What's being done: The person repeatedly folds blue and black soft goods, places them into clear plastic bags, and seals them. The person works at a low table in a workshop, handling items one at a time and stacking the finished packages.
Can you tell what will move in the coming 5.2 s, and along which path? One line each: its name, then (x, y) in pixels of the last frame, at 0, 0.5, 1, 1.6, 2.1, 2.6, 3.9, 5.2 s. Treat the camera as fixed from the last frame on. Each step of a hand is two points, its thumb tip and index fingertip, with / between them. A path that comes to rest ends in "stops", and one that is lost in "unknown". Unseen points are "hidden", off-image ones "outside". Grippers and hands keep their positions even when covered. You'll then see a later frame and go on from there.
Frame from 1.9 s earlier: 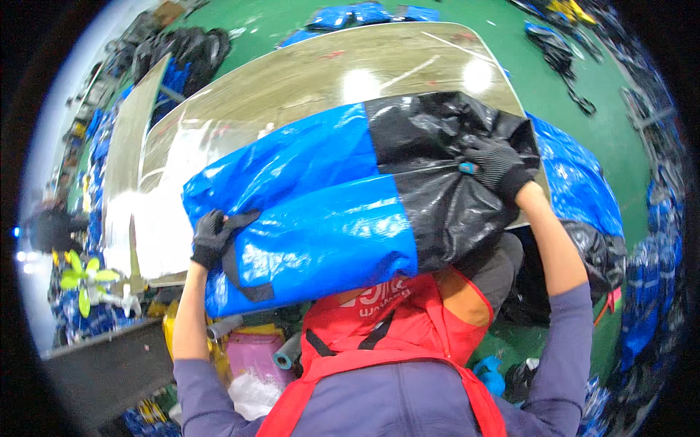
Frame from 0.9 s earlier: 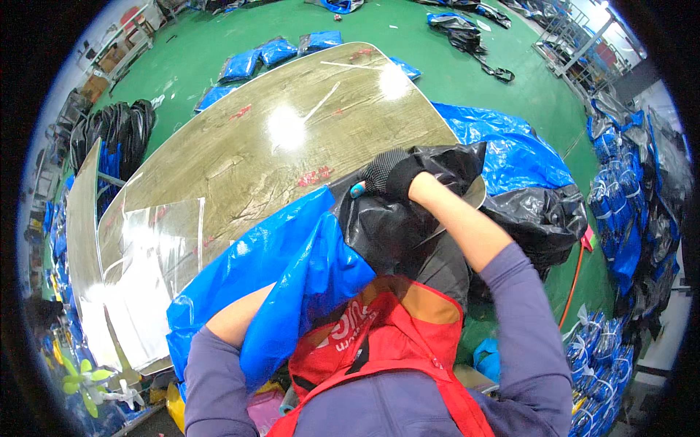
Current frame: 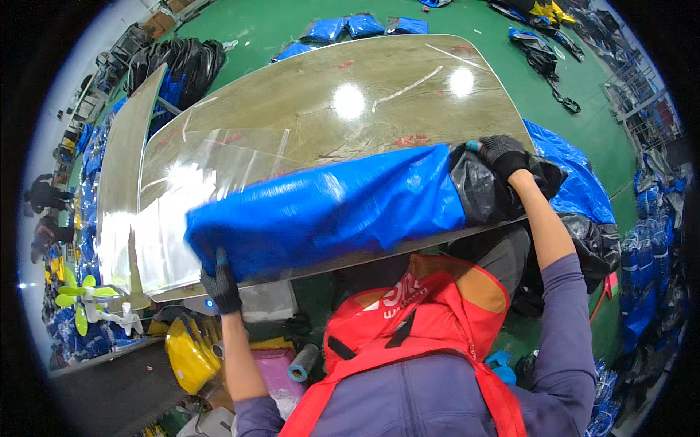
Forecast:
blue and black tarp bag: (366, 208) (390, 201) (397, 199) (408, 193) (403, 186) (361, 218) (340, 229) (416, 201)
left hand: (224, 254)/(216, 254) (283, 226)/(269, 195) (436, 208)/(429, 158) (480, 215)/(469, 159) (476, 210)/(468, 154) (415, 217)/(419, 176) (230, 262)/(238, 253) (436, 209)/(452, 168)
right hand: (473, 140)/(485, 145) (474, 151)/(485, 155) (479, 155)/(484, 147) (544, 191)/(560, 192) (526, 179)/(539, 165) (411, 235)/(411, 181) (321, 227)/(317, 196) (436, 194)/(457, 156)

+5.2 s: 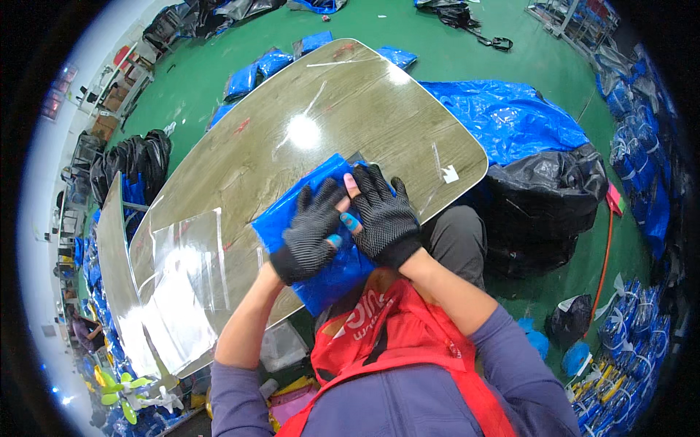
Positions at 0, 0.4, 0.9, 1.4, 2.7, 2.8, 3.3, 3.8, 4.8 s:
blue and black tarp bag: (323, 235) (340, 244) (349, 259) (368, 289) (401, 261) (401, 262) (330, 322) (332, 322) (360, 314)
clear plastic bag with white label: hidden hidden (224, 295) (236, 295) (258, 245) (259, 244) (252, 267) (253, 270) (308, 225)
left hand: (344, 234)/(345, 188) (326, 208)/(328, 184) (331, 300)/(314, 284) (298, 282)/(298, 272) (314, 267)/(303, 255) (309, 263)/(303, 255) (293, 283)/(293, 274) (296, 298)/(294, 286) (314, 298)/(284, 272)
right hand: (344, 217)/(349, 172) (371, 261)/(354, 234) (387, 266)/(388, 247) (402, 285)/(393, 267) (443, 245)/(433, 228) (442, 243)/(434, 229) (381, 277)/(371, 275) (321, 244)/(326, 252) (394, 243)/(394, 239)

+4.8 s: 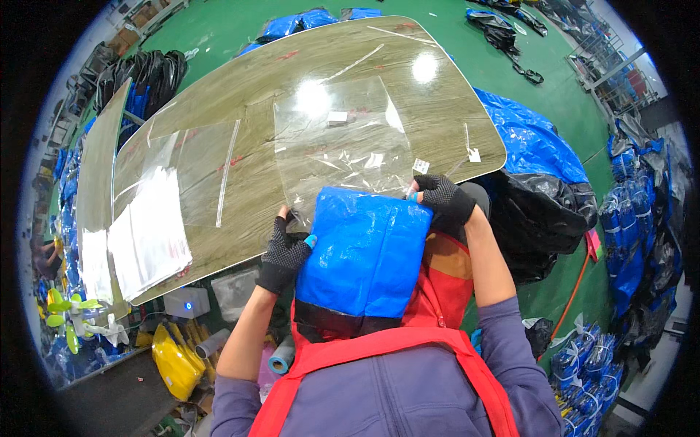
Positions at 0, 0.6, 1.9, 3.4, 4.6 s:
clear plastic bag with white label: (341, 153) (336, 147) (349, 147) (365, 154) (352, 165)
left hand: (316, 234)/(288, 203) (307, 256)/(289, 234) (300, 223)/(295, 217) (300, 219)/(301, 214) (320, 280)/(318, 273)
right hand: (412, 199)/(411, 197) (410, 199)/(408, 195) (405, 237)/(403, 226) (405, 247)/(404, 244) (396, 271)/(397, 261)

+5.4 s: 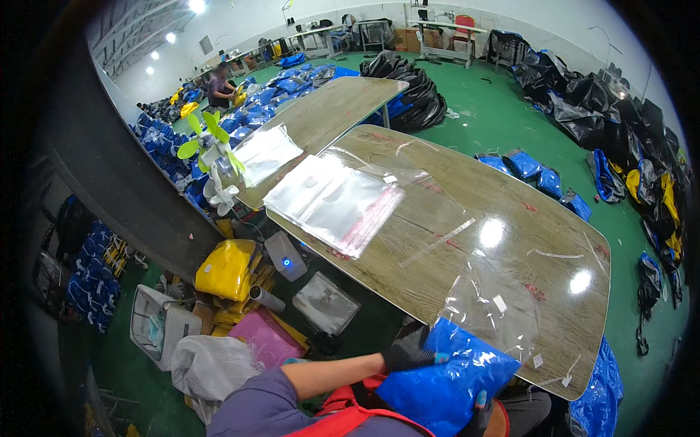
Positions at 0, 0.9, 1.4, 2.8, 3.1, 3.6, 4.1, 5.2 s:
clear plastic bag with white label: (490, 317) (496, 333) (489, 340) (470, 356) (480, 356) (475, 360) (478, 352) (470, 367)
left hand: (439, 354)/(436, 330) (395, 409)/(416, 384) (422, 378)/(429, 356) (418, 369)/(419, 359) (416, 371)/(416, 357) (398, 371)/(414, 361) (410, 334)/(417, 331) (409, 377)/(409, 354)
right hand: (479, 388)/(472, 374) (463, 409)/(479, 397) (499, 403)/(495, 384) (473, 396)/(472, 383) (462, 409)/(473, 394) (465, 410)/(469, 400) (454, 422)/(470, 404) (455, 415)/(468, 406)

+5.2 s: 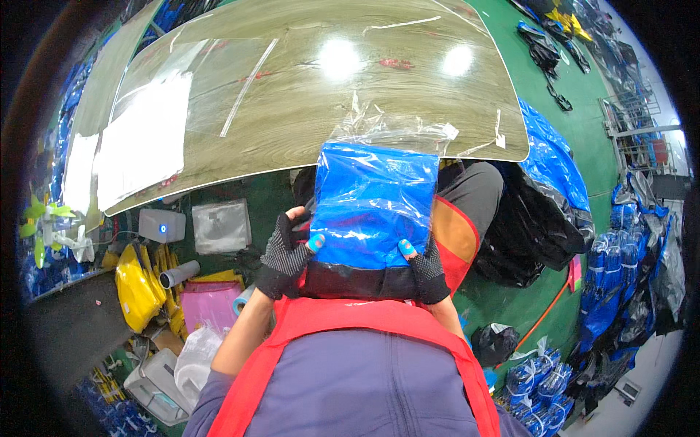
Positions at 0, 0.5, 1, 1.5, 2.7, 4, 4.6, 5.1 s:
blue and black tarp bag: (372, 219) (360, 225) (358, 240) (362, 230) (359, 218) (393, 267) (387, 270) (370, 222)
clear plastic bag with white label: (377, 180) (365, 176) (366, 188) (366, 201) (357, 251) (369, 289) (364, 291) (357, 244)
left hand: (321, 235)/(305, 211) (306, 271)/(301, 230) (288, 196)/(298, 182) (305, 210)/(308, 195) (336, 181)/(327, 154) (364, 256)/(376, 244) (365, 258)/(379, 250) (338, 184)/(343, 148)
right hand: (402, 240)/(410, 220) (399, 264)/(409, 225) (396, 261)/(391, 228) (419, 218)/(411, 199) (363, 198)/(381, 126) (457, 252)/(420, 199) (457, 257)/(418, 190) (378, 201)/(368, 148)

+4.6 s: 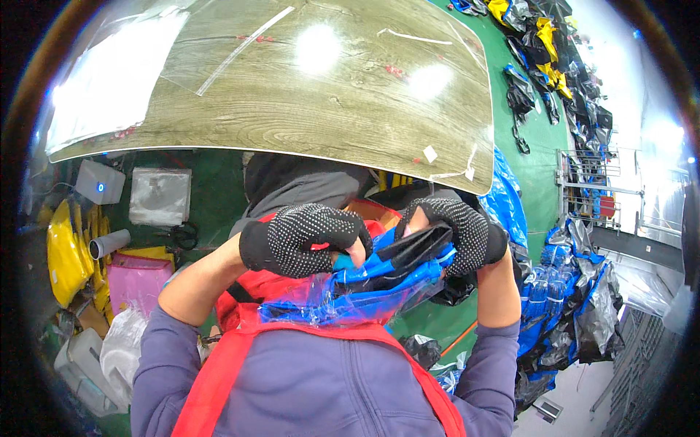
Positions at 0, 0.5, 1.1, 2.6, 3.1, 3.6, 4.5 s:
blue and black tarp bag: (366, 284) (349, 231) (319, 222) (323, 231) (317, 224) (340, 208) (335, 202)
clear plastic bag with white label: (339, 303) (332, 251) (313, 235) (326, 219) (327, 193) (354, 186) (342, 181)
left hand: (349, 270)/(363, 264) (326, 183)/(336, 145) (305, 150)/(313, 128) (302, 120)/(296, 132) (365, 61)/(362, 64) (347, 101)/(334, 88) (314, 58)/(323, 74)
right hand: (428, 278)/(412, 210) (368, 212)/(360, 152) (372, 194)/(374, 174) (406, 161)/(401, 155) (404, 115)/(404, 116) (379, 148)/(359, 135) (427, 127)/(435, 120)

